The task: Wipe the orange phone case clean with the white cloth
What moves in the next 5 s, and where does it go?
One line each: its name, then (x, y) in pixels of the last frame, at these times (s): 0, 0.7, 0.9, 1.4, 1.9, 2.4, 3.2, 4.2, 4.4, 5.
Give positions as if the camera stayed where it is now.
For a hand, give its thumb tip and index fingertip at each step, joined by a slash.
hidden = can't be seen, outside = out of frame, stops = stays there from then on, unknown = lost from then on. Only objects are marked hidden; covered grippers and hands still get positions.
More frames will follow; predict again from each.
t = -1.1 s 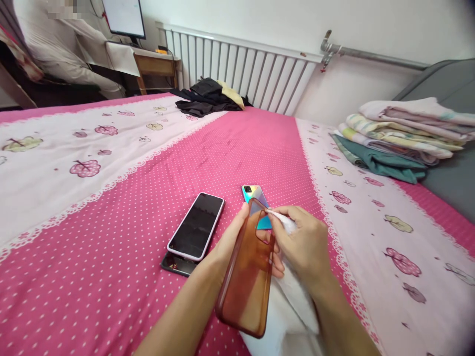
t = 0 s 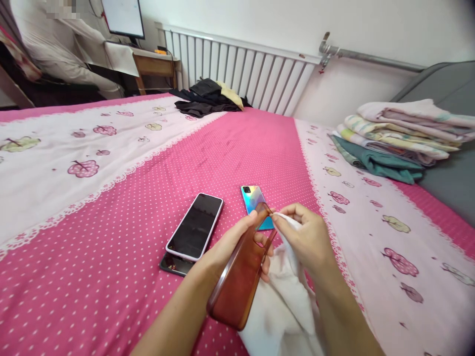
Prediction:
translucent orange phone case: (242, 271) (236, 252) (242, 211) (220, 201) (218, 202) (220, 202) (209, 200) (234, 185) (231, 185) (245, 186)
white cloth: (281, 307) (280, 308) (281, 304) (273, 308) (275, 303) (269, 315) (262, 320) (264, 318) (263, 317) (261, 321)
left hand: (256, 211)/(284, 232) (252, 209)/(288, 231) (266, 225)/(269, 209) (228, 204)/(251, 187) (229, 203)/(249, 190) (225, 195)/(247, 193) (197, 185)/(237, 192) (238, 206)/(249, 210) (236, 205)/(247, 207) (239, 208)/(252, 210)
right hand: (274, 215)/(278, 220) (276, 215)/(276, 226) (280, 213)/(288, 229) (249, 223)/(248, 233) (262, 216)/(262, 221) (254, 226)/(245, 220) (242, 234)/(236, 232) (246, 230)/(240, 227) (243, 231)/(241, 228) (246, 230)/(239, 224)

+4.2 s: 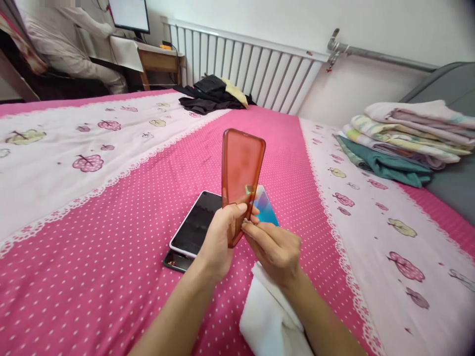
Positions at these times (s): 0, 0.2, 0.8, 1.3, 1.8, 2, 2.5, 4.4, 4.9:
translucent orange phone case: (240, 183) (238, 183) (252, 185) (264, 186) (261, 187) (260, 189) (231, 188) (251, 192) (238, 192)
left hand: (245, 205)/(255, 209) (243, 204)/(254, 206) (245, 207)/(258, 209) (251, 212)/(268, 213) (251, 218)/(272, 218) (249, 222)/(273, 218) (239, 220)/(269, 195) (257, 233)/(274, 205) unknown
right hand: (251, 229)/(244, 226) (248, 229)/(246, 227) (251, 229)/(243, 223) (261, 233)/(248, 229) (260, 238)/(248, 239) (261, 243)/(250, 246) (258, 241)/(255, 247) (262, 224)/(265, 232) (257, 228)/(268, 235)

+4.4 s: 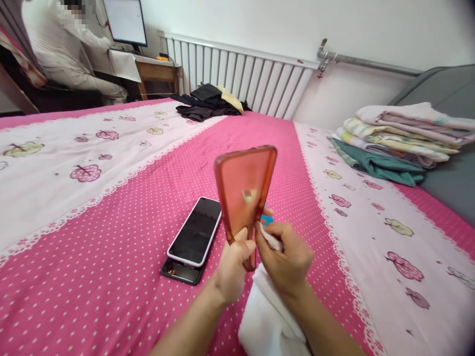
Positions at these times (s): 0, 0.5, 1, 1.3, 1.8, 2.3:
translucent orange phone case: (246, 198) (233, 198) (219, 198) (213, 198) (232, 202) (251, 210)
white cloth: (267, 318) (271, 323) (276, 310) stops
right hand: (259, 229)/(262, 237) (253, 233)/(264, 240) (261, 236)/(277, 239) (262, 226)/(272, 234) (255, 226)/(257, 229) (267, 218)/(268, 222)

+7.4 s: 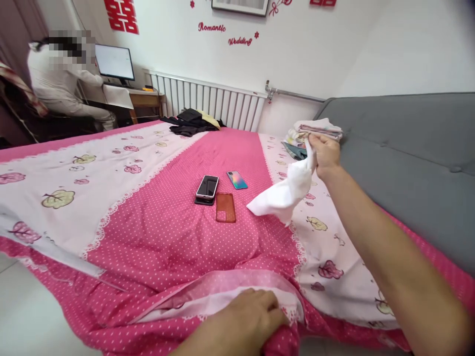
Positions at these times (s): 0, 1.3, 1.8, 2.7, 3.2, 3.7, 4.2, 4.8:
translucent orange phone case: (226, 208) (226, 208) (226, 208) (226, 208) (231, 210) (230, 209) (228, 208) (224, 193)
white cloth: (286, 192) (249, 207) (239, 204) (241, 207) (240, 206) (239, 205) (238, 221) (241, 226)
left hand: outside/(287, 327) (240, 225)/(243, 221) (218, 211)/(219, 210) (221, 209)/(222, 211) (222, 213)/(222, 210) (224, 213)/(224, 209) (219, 210)/(220, 208) (217, 204)/(218, 196)
right hand: (306, 136)/(302, 139) (249, 176)/(249, 175) (240, 186)/(240, 185) (226, 235)/(217, 249) unknown

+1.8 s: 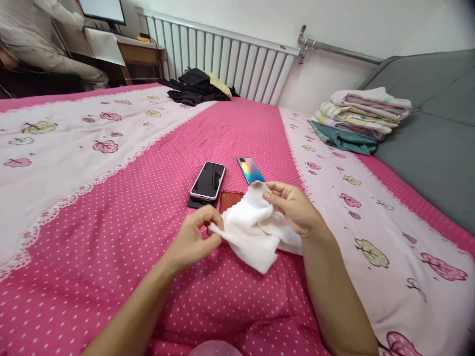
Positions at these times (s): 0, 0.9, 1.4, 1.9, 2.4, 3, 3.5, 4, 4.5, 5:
translucent orange phone case: (231, 201) (231, 201) (238, 220) (238, 219) (235, 218) (231, 201) (205, 210) (199, 206) (193, 205) (196, 207)
white cloth: (256, 227) (266, 251) (263, 245) (261, 241) (257, 285) (262, 288) (263, 294) (259, 282) (259, 289) (251, 282)
left hand: (219, 234)/(221, 234) (223, 221)/(225, 224) (225, 226)/(226, 220) (228, 228)/(229, 220) (221, 223)/(223, 220) (217, 227)/(219, 209) (207, 220)/(213, 183) (204, 220)/(203, 175) (198, 212)/(201, 178) (200, 219)/(199, 177)
right hand: (261, 193)/(259, 189) outside unknown

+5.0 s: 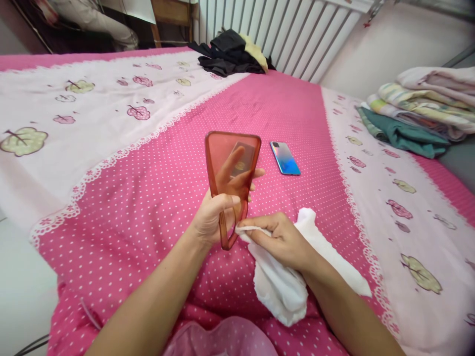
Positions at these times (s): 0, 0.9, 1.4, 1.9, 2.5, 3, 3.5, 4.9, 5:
translucent orange phone case: (232, 185) (215, 180) (223, 181) (248, 177) (240, 168) (245, 175) (243, 173) (255, 178) (253, 179)
white cloth: (289, 275) (285, 284) (282, 281) (281, 280) (279, 274) (278, 273) (278, 280) (267, 284) (267, 286)
left hand: (242, 199)/(241, 151) (213, 178)/(231, 155) (226, 177)/(251, 174) (248, 200)/(269, 189) (249, 201)/(260, 174) (255, 206)/(268, 183) (247, 201)/(263, 182) (262, 196)/(269, 186) (260, 194)/(269, 187)
right hand: (250, 231)/(232, 240) (247, 229)/(237, 218) (250, 221)/(246, 214) (251, 225)/(247, 224) (252, 224)/(252, 222) (266, 210)/(261, 203) (255, 221)/(245, 207) (249, 223)/(249, 232) (248, 225)/(249, 236)

